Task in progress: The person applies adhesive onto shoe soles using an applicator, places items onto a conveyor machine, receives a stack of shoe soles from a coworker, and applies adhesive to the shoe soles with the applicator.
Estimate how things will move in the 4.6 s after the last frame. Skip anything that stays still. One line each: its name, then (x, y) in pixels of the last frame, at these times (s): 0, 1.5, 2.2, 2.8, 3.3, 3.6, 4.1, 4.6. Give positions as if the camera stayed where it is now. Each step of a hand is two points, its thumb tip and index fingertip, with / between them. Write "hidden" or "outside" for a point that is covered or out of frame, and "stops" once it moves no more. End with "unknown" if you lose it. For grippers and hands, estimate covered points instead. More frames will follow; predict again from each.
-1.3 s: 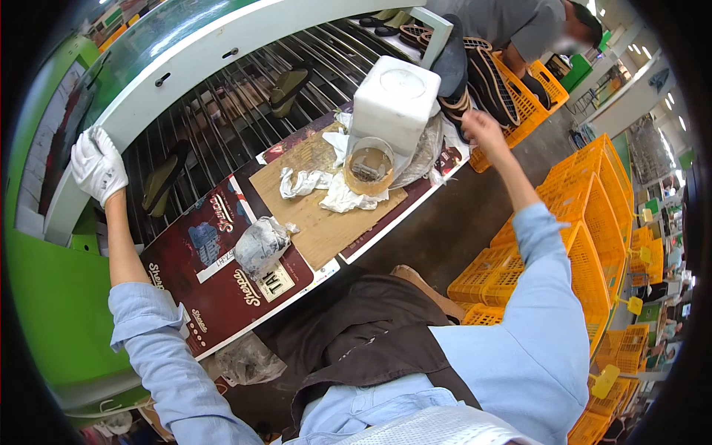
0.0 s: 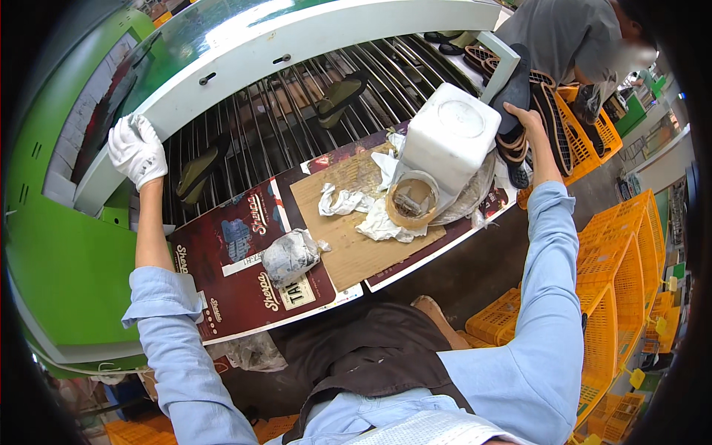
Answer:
left hand: (141, 117)/(129, 115) (140, 116)/(129, 116) (142, 114)/(129, 113) (141, 115)/(131, 114) (138, 117)/(129, 116) (137, 123)/(134, 116) (134, 129)/(131, 123) (288, 102)/(315, 92)
right hand: (504, 106)/(517, 116) (502, 106)/(519, 115) (503, 106)/(525, 115) (503, 107)/(523, 120) (526, 113)/(540, 104) (529, 122)/(534, 113) (474, 306)/(473, 302) (479, 315)/(477, 308)

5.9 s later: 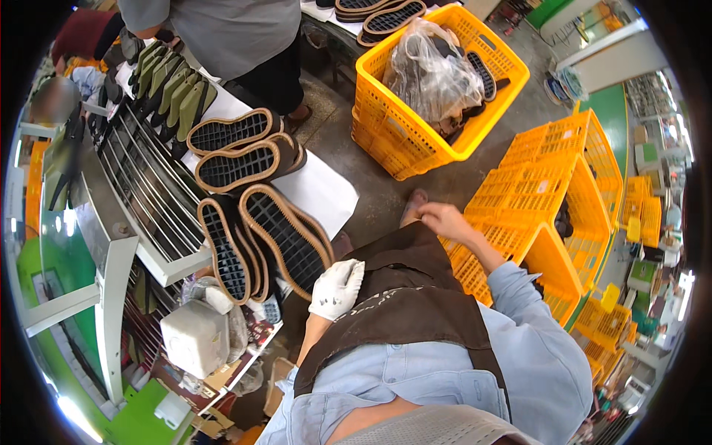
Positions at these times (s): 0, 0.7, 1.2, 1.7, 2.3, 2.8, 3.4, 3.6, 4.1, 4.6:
stack of dark gray shoe soles: hidden hidden hidden hidden hidden hidden hidden (154, 11) (154, 11) (209, 167)
clear plastic bag: (432, 76) (430, 71) (446, 61) (440, 66) (437, 75) (439, 81) (433, 86) (436, 85) stops
left hand: (361, 268)/(357, 263) (452, 150)/(443, 149) (490, 96)/(476, 100) (439, 84)/(422, 83) (450, 106)/(434, 115) (451, 135)/(441, 134) (454, 148)/(446, 155) (444, 150)/(433, 153) (175, 191)/(196, 181) (160, 280)/(166, 244)
right hand: (425, 217)/(421, 210) (433, 78)/(429, 71) (443, 127)/(439, 113) (436, 116)/(432, 108) (473, 121)/(466, 113) (468, 132)/(465, 129) (469, 128)/(466, 126) (468, 134)/(464, 126) (452, 159)/(447, 143) (443, 161)/(435, 149)

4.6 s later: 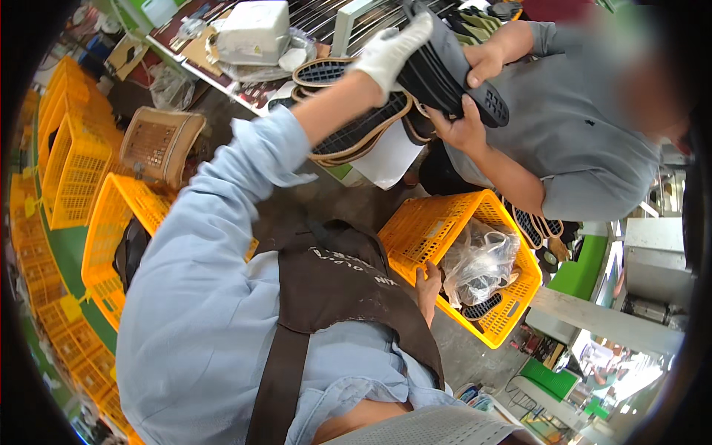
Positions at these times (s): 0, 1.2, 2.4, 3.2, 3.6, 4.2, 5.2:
stack of dark gray shoe soles: (447, 69) (174, 173) (137, 80) (168, 15) outside (174, 12) (174, 20)
left hand: (423, 18)/(411, 26) (134, 159)/(144, 148) (139, 91)/(151, 89) (172, 25)/(178, 27) (167, 10)/(169, 7) (179, 18)/(179, 12) (183, 11)/(185, 17)
right hand: (419, 269)/(428, 262) (240, 150)/(230, 154) (145, 87)/(162, 86) (172, 22)/(190, 29) (172, 14)/(178, 25) (159, 52)/(163, 53) (161, 73)/(167, 71)

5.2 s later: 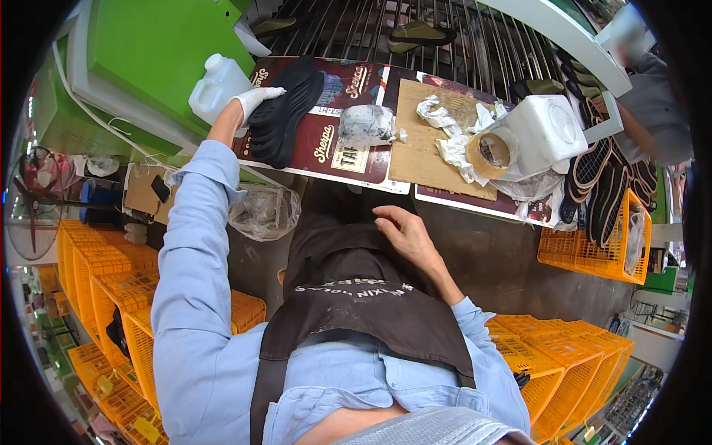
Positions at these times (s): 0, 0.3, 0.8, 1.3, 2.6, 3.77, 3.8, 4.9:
left hand: (284, 90)/(289, 102) (281, 95)/(286, 107) (260, 107)/(277, 107) (262, 115)/(275, 113) (316, 109)/(297, 78) (280, 94)/(251, 89) (280, 100)/(251, 95) (332, 121)/(339, 115)
right hand: (381, 222)/(377, 212) (398, 220)/(395, 210) (359, 187)/(355, 177) (292, 129)/(303, 121) (497, 155)/(503, 144) (506, 160)/(513, 151) (505, 160)/(512, 151) (507, 148)/(509, 142)

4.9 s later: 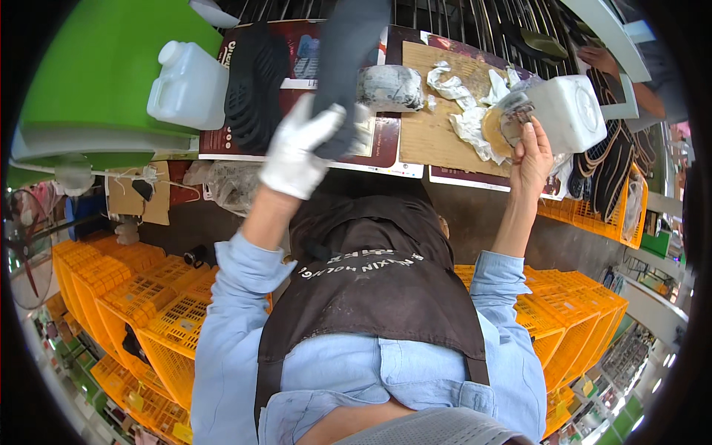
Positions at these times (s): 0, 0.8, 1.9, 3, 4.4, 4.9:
dark gray shoe sole: (345, 69) (389, 120) (380, 121) (367, 120) stops
small adhesive brush: (522, 115) (395, 102) (420, 79) (410, 62) (383, 85) (377, 92)
left hand: (333, 110)/(339, 98) (393, 173)/(395, 143) (379, 175)/(382, 146) (353, 168)/(361, 148) (355, 158)/(365, 136) (355, 156)/(365, 132)
right hand: (526, 126)/(527, 117) (409, 110)/(406, 94) (442, 63)/(441, 59) (418, 46)/(414, 43) (382, 54)/(378, 51) (371, 71)/(364, 64)

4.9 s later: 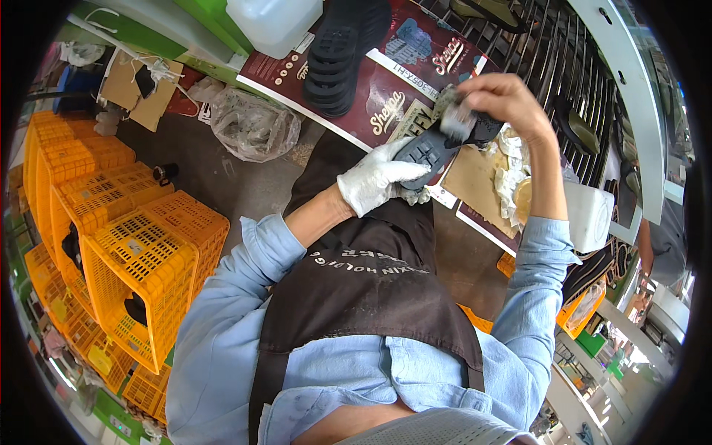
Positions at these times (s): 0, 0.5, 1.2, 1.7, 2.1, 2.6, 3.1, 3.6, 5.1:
dark gray shoe sole: (447, 142) (452, 139) (451, 142) (457, 144) (456, 145) (463, 155) (467, 160) (473, 159) (468, 146)
small adhesive brush: (459, 117) (454, 98) (446, 102) (477, 144) (467, 198) (454, 200) (457, 213) (446, 222) (528, 124)
left hand: (425, 170)/(436, 148) (433, 190)/(439, 161) (434, 196)/(438, 164) (424, 155)/(445, 151) (395, 116)/(451, 133) (415, 128)/(461, 132) (415, 136)/(475, 155) (417, 134)/(469, 179) (429, 160)/(459, 175)
right hand: (468, 97)/(461, 85) (465, 91)/(458, 84) (467, 92)/(464, 78) (493, 165)/(500, 145) (478, 212)/(487, 196) (463, 230)/(470, 219) (460, 239)/(469, 228) (451, 240)/(459, 230) (533, 120)/(537, 116)

